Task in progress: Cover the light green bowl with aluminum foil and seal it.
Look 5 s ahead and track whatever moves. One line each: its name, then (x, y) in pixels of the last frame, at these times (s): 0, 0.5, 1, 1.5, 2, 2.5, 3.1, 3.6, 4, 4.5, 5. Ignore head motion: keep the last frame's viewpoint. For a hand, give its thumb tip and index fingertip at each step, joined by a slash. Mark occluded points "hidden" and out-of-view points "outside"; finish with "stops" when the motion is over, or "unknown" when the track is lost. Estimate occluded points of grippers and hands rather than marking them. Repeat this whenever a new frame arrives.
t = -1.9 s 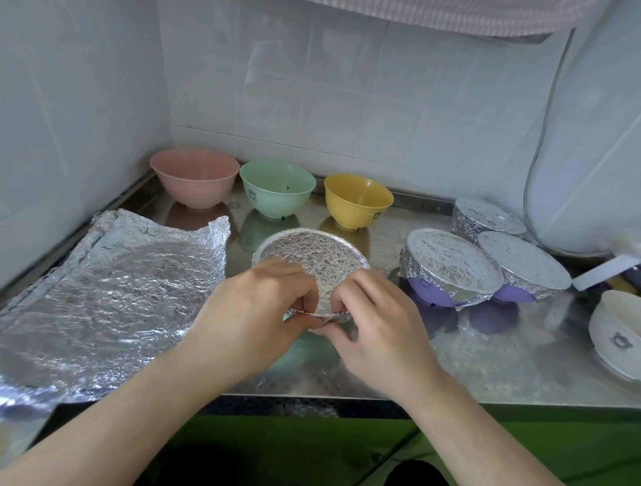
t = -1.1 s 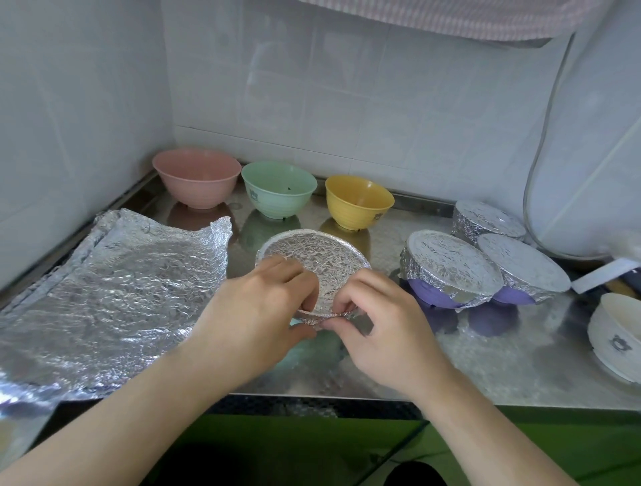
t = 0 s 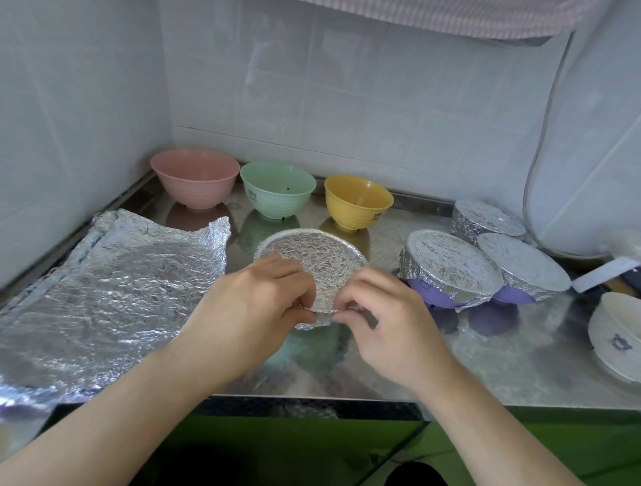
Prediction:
right hand: (336, 309)/(345, 312) (332, 313)/(338, 313) (336, 309)/(345, 311) (343, 308)/(346, 312) (340, 315)/(357, 301) (315, 322)/(333, 327) (321, 320)/(328, 330) (330, 335)/(340, 332) (340, 339)/(365, 337) (325, 321)/(346, 318) (335, 322)/(348, 347)

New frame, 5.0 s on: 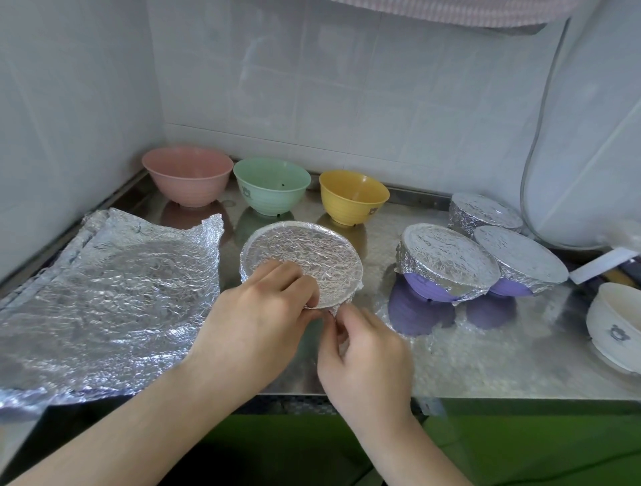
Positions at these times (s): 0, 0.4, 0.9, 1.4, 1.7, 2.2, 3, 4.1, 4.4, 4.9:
left hand: (312, 315)/(303, 309) (309, 314)/(302, 311) (309, 312)/(299, 308) (296, 309)/(290, 302) (311, 318)/(309, 296) (296, 308)/(294, 305) (298, 308)/(290, 300) (315, 320)/(300, 305) (310, 318)/(294, 307) (311, 313)/(296, 305)
right hand: (330, 317)/(343, 343) (324, 336)/(329, 344) (322, 307)/(338, 302) (332, 312)/(343, 295) (329, 297)/(334, 300) (329, 299)/(343, 298) (328, 306)/(343, 298) (314, 315)/(347, 294) stops

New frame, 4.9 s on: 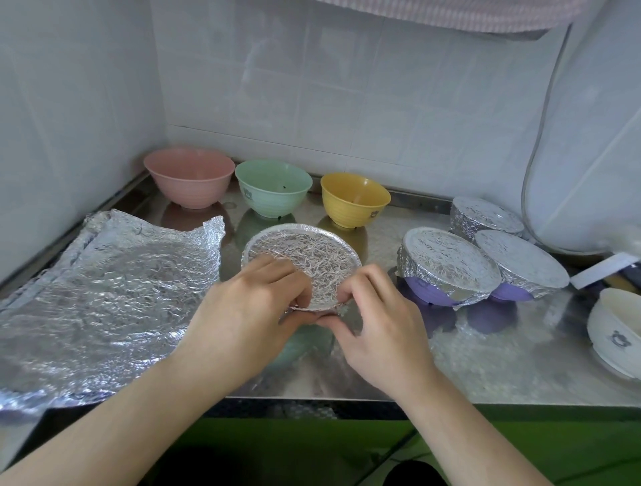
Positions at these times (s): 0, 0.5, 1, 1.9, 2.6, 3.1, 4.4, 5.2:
left hand: (312, 318)/(297, 309) (311, 314)/(294, 304) (314, 315)/(295, 305) (313, 318)/(296, 309) (314, 320)/(295, 311) (314, 318)/(294, 307) (311, 319)/(294, 304) (284, 320)/(252, 227)
right hand: (319, 316)/(345, 300) (338, 322)/(357, 315) (322, 332)/(344, 321) (321, 321)/(331, 344) (315, 331)/(314, 342) (322, 312)/(336, 309) (299, 326)/(328, 303) (329, 313)/(355, 253)

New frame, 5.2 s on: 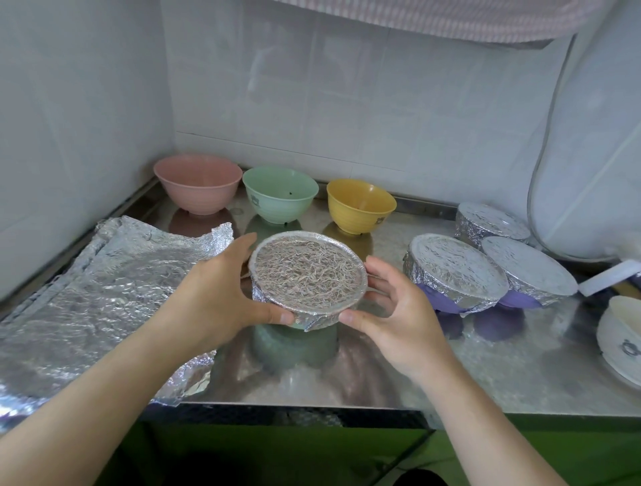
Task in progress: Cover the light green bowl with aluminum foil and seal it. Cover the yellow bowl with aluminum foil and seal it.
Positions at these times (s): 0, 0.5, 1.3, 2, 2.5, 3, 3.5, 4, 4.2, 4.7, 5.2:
foil-covered light green bowl: (307, 280) (317, 281) (406, 193) (436, 210) (427, 216) stops
yellow bowl: (361, 206) (361, 206) (361, 206) (361, 206) (361, 206) (359, 190) (351, 177) (342, 277) (330, 291) (325, 290) (325, 291)
aluminum foil sheet: (122, 308) (122, 308) (122, 308) (122, 308) (122, 308) (122, 308) (122, 308) (122, 308) (122, 308) (122, 308) (109, 316)
left hand: (293, 327)/(261, 234) (311, 326)/(289, 263) (410, 175)/(390, 191) (439, 191)/(422, 199) (428, 195)/(405, 198) (380, 210)/(381, 213) (370, 212)/(365, 201) (321, 324)/(324, 309) (305, 329)/(311, 316) (263, 317)/(283, 287) (177, 299)/(176, 270)
right hand: (338, 320)/(363, 260) (329, 324)/(363, 255) (466, 189)/(458, 174) (462, 169)/(457, 185) (460, 192)/(456, 203) (490, 198)/(476, 205) (439, 206)/(434, 183) (366, 305)/(376, 272) (358, 305)/(368, 274) (362, 280)/(380, 252) (186, 322)/(195, 299)

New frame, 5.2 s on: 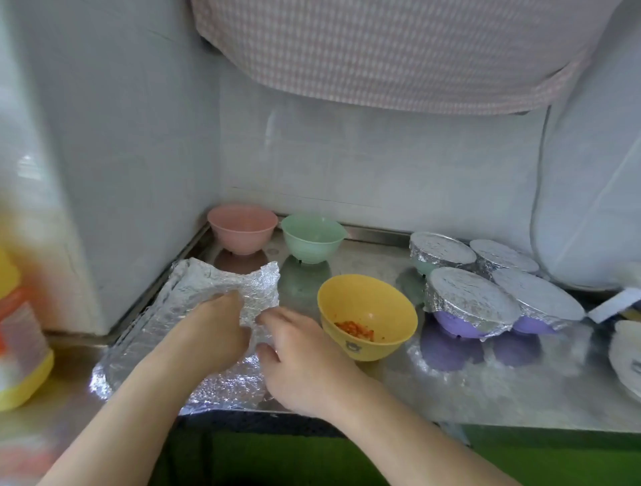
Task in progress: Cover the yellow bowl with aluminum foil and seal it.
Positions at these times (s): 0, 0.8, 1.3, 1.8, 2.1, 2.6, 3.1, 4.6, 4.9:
aluminum foil sheet: (205, 336) (242, 310) (303, 298) (340, 308) (336, 319) (336, 319) (332, 323) stops
left hand: (246, 324)/(242, 301) (219, 295)/(193, 271) (259, 285)/(250, 307) (315, 280)/(297, 300) (312, 293)/(306, 309) (334, 250)/(327, 250) (360, 295)/(347, 264) (343, 290)/(338, 294) (353, 301)/(338, 302)
right hand: (262, 341)/(263, 324) (285, 298)/(286, 263) (373, 296)/(366, 268) (422, 299)/(414, 285) (420, 309)/(410, 291) (425, 282)/(423, 262) (367, 292)/(368, 268) (378, 286)/(368, 278) (379, 295)/(370, 275)

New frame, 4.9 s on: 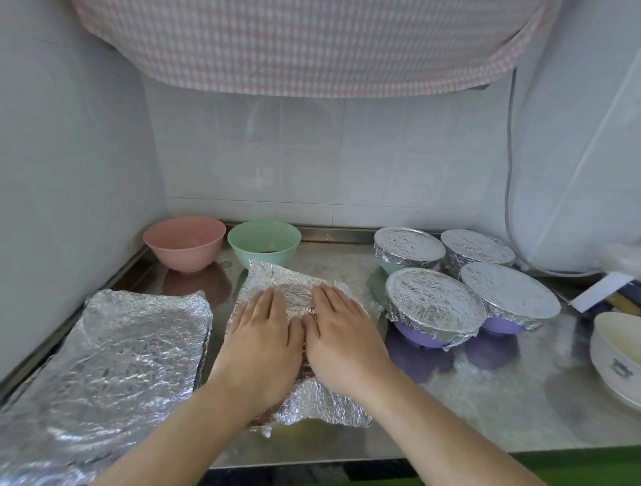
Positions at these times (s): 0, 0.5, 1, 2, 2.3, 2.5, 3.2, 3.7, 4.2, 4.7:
aluminum foil sheet: (301, 336) (300, 337) (296, 338) (300, 342) (296, 344) (297, 346) (294, 342) (296, 342) (292, 343) (284, 346)
left hand: (286, 325)/(279, 324) (303, 330)/(273, 288) (328, 379)/(273, 287) (291, 291)/(286, 311) (292, 299)/(288, 312) (286, 310)/(288, 297) (282, 327)/(266, 305) (304, 321)/(276, 289) (302, 339)/(257, 292) (297, 377)/(292, 347)
right hand: (314, 316)/(315, 288) (320, 329)/(332, 293) (311, 295)/(324, 271) (319, 298)/(322, 282) (318, 314)/(326, 300) (316, 315)/(324, 296) (311, 330)/(337, 294) (310, 301)/(316, 288) (319, 322)/(331, 305) (308, 347)/(310, 341)

